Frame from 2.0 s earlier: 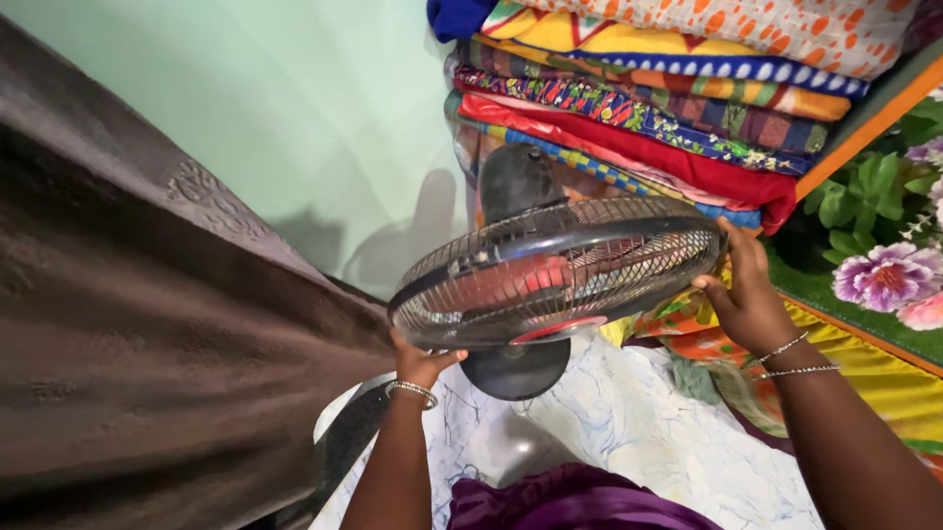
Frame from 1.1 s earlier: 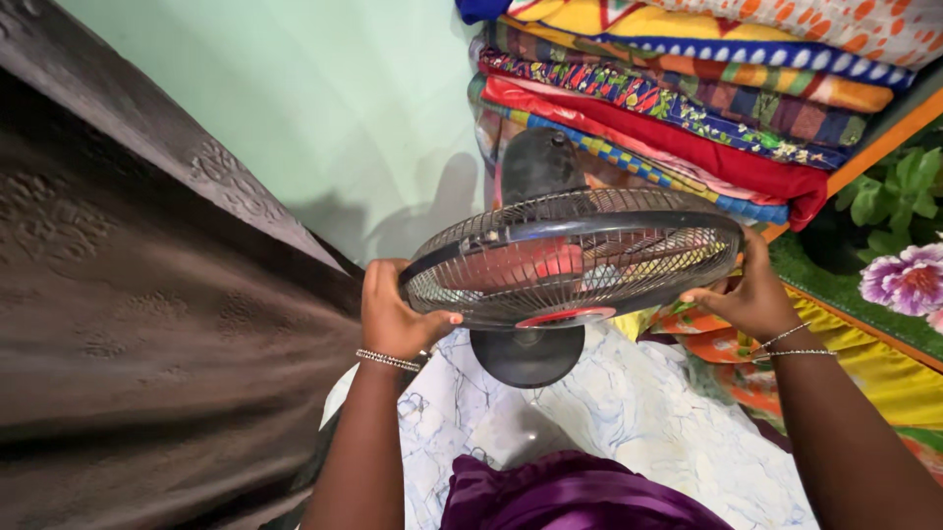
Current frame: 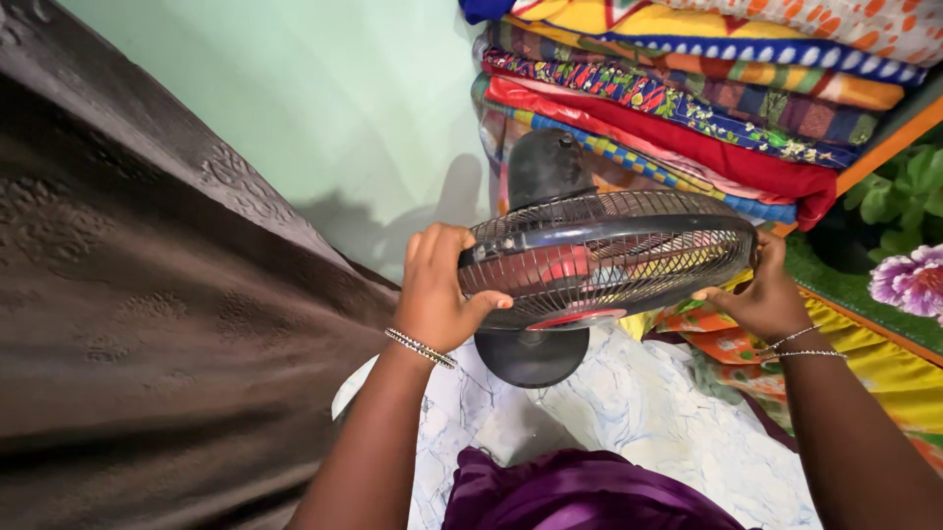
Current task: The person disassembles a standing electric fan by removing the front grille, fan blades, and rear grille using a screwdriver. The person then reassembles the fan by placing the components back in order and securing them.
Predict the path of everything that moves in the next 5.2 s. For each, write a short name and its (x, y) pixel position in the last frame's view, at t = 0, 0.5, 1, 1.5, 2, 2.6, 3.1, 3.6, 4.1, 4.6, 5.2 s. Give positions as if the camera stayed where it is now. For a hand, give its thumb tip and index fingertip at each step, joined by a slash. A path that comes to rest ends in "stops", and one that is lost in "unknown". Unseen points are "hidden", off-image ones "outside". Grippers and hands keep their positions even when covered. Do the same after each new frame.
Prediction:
front wire grille with black rim: (592, 280) (602, 289) (623, 296) (626, 322) (613, 393) (563, 500) outside outside outside outside hidden
left hand: (516, 304)/(471, 239) (496, 294)/(495, 280) (526, 297)/(529, 271) (559, 351)/(555, 315) (544, 415)/(543, 390) outside/(542, 529) outside outside outside outside outside
right hand: (700, 292)/(743, 235) (685, 294)/(740, 240) (681, 316)/(730, 245) (676, 336)/(747, 267) (649, 420)/(684, 377) (626, 516)/(626, 464) outside outside outside outside outside

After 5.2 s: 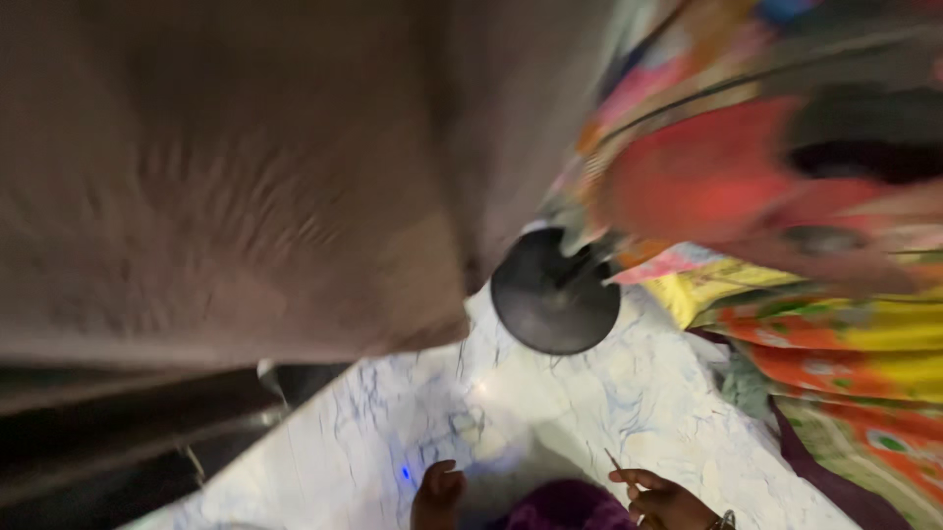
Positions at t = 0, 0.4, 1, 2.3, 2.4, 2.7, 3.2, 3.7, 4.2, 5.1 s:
red fan blade: (788, 199) (788, 199) (788, 199) (840, 235) (840, 239) (834, 246) (850, 255) (885, 247) (917, 260) (915, 260)
black blade cap nut: (819, 238) (819, 238) (819, 238) (787, 279) (798, 279) (841, 294) hidden hidden hidden hidden
yellow-handled screwdriver: (625, 477) (776, 490) (784, 484) (670, 246) (663, 246) (642, 247) (651, 249) (674, 261) (694, 277) (684, 272)
left hand: (469, 474)/(456, 454) (580, 407)/(574, 390) (832, 427)/(821, 398) (797, 257)/(841, 195) (793, 257)/(834, 195) (807, 274)/(819, 207) (819, 277)/(828, 224) (877, 272)/(865, 206) (882, 296)/(861, 238) (847, 303)/(836, 221)
right hand: (630, 499)/(613, 476) (774, 521)/(755, 482) (770, 507)/(777, 462) (809, 270)/(770, 276) (818, 269)/(777, 283) (849, 285)/(804, 281) (802, 283)/(784, 296) (856, 281)/(801, 279) (870, 294)/(807, 294) (912, 291)/(838, 290)

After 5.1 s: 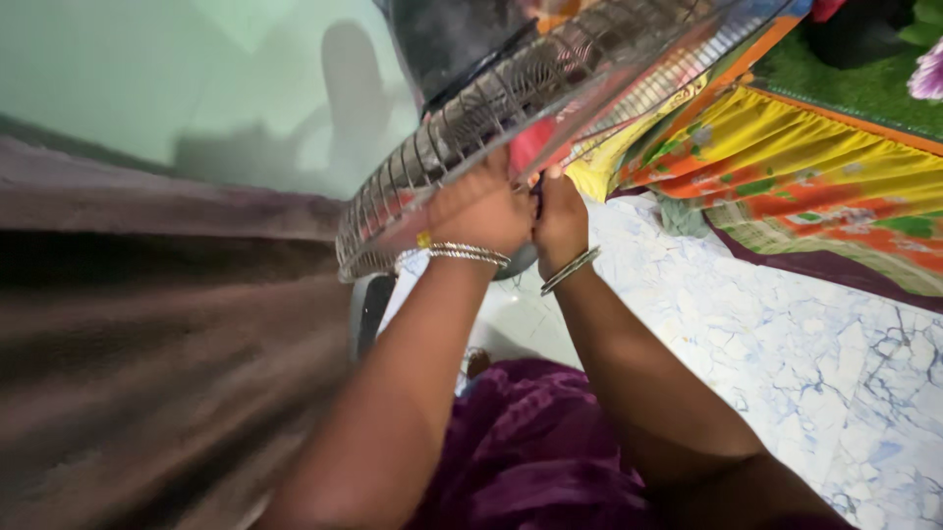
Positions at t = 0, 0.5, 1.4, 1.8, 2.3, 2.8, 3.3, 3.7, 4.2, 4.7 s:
red fan blade: (533, 150) (591, 129) (652, 106) (639, 111) (592, 156) (592, 156) (592, 156) (592, 156) (569, 138) (568, 119)
black blade cap nut: hidden hidden hidden hidden (598, 180) (598, 180) (598, 180) (598, 180) (578, 167) (586, 152)
yellow-handled screwdriver: (426, 238) (470, 229) (521, 212) (504, 214) (669, 229) (773, 239) hidden hidden hidden hidden
left hand: (525, 195)/(492, 146) (602, 170)/(547, 136) (674, 120)/(638, 108) (610, 106)/(579, 110) (512, 230)/(483, 203) (595, 286)/(577, 266) (550, 302)/(533, 289) (512, 238)/(480, 222) (514, 200)/(521, 143) (561, 152)/(533, 100)
right hand: (558, 160)/(529, 182) (573, 146)/(571, 144) (597, 142)/(573, 149) (614, 132)/(584, 140) (569, 289)/(582, 245) (773, 251)/(749, 260) (920, 94)/(888, 108) (691, 230)/(664, 229) (551, 175)/(563, 166) (553, 159)/(574, 159)

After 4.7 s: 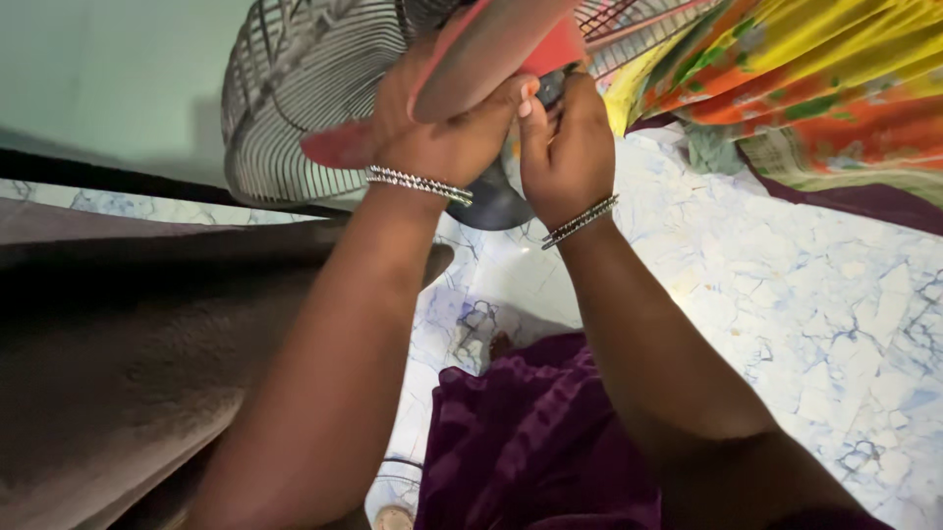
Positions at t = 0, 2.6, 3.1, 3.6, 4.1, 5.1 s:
red fan blade: (533, 52) outside outside outside outside hidden
black blade cap nut: (548, 88) hidden outside outside outside (253, 7)
left hand: (529, 94)/(489, 33) outside unknown
right hand: (526, 103)/(552, 102) outside outside outside outside outside

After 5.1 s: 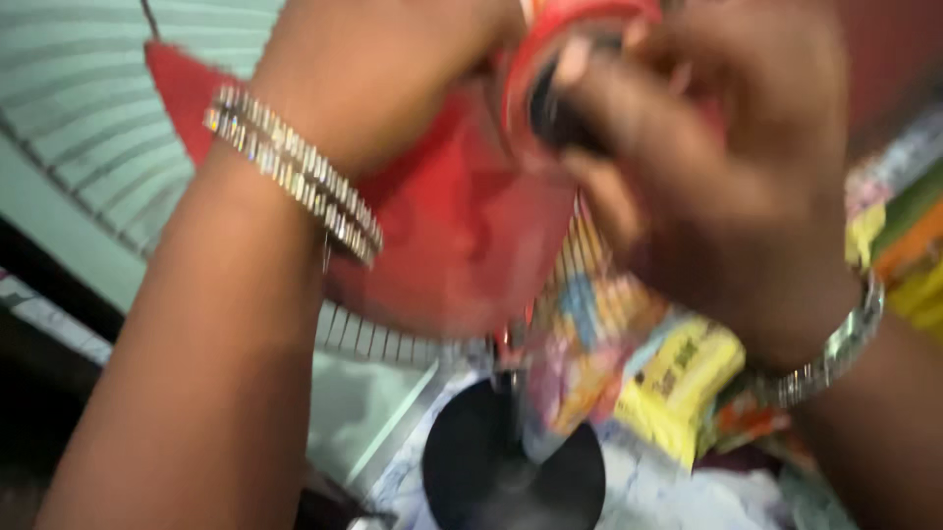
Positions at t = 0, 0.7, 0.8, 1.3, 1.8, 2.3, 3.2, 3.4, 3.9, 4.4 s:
red fan blade: hidden (518, 259) (518, 270) (506, 279) (512, 277) stops
black blade cap nut: (578, 96) (539, 294) (540, 309) (522, 319) (528, 319) (534, 311) (522, 312) stops
right hand: (581, 160)/(574, 85) (524, 331)/(572, 327) (522, 338)/(567, 344) (508, 341)/(552, 328) (516, 342)/(555, 317) (534, 323)/(553, 317) (533, 304)/(533, 336) (532, 311)/(537, 331) (527, 316)/(544, 319) (542, 320)/(538, 341)

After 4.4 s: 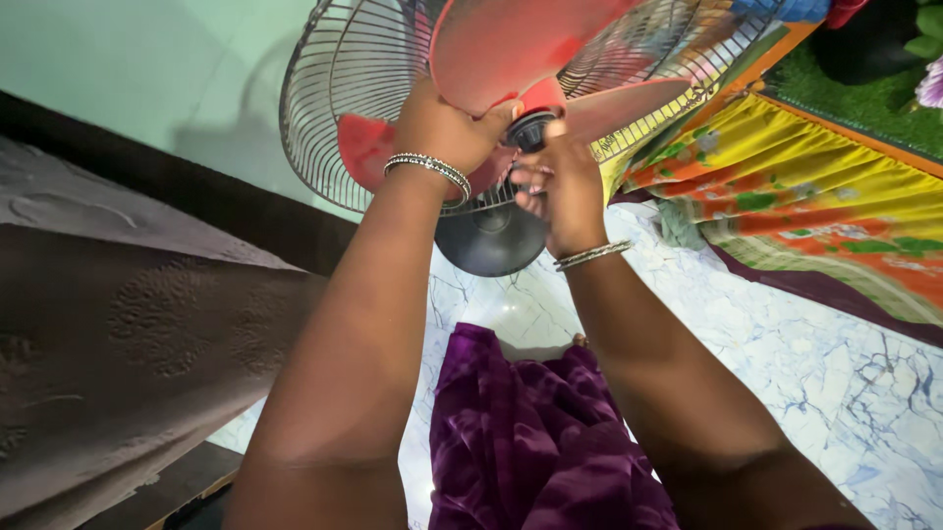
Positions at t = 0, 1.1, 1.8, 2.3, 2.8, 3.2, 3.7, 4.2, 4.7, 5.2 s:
red fan blade: (533, 97) (537, 100) (534, 99) (538, 100) (539, 103) (536, 104) (538, 109) (535, 126) (556, 145) (543, 267)
black blade cap nut: (533, 131) (536, 134) (534, 133) (538, 136) (539, 139) (537, 140) (553, 158) (563, 193) (620, 284) (822, 215)
left hand: (521, 108)/(498, 89) (523, 107)/(504, 92) (520, 112)/(503, 95) (521, 113)/(501, 95) (522, 113)/(508, 96) (520, 113)/(504, 94) (521, 114)/(498, 96) (522, 127)/(503, 104) (544, 157)/(527, 132) (535, 282)/(520, 266)
right hand: (545, 137)/(537, 152) (535, 136)/(554, 143) (534, 137)/(544, 151) (524, 144)/(547, 149) (520, 147)/(555, 146) (540, 140)/(551, 155) (584, 158)/(548, 166) (569, 203)/(557, 168) (623, 289)/(610, 268) (846, 216)/(822, 200)

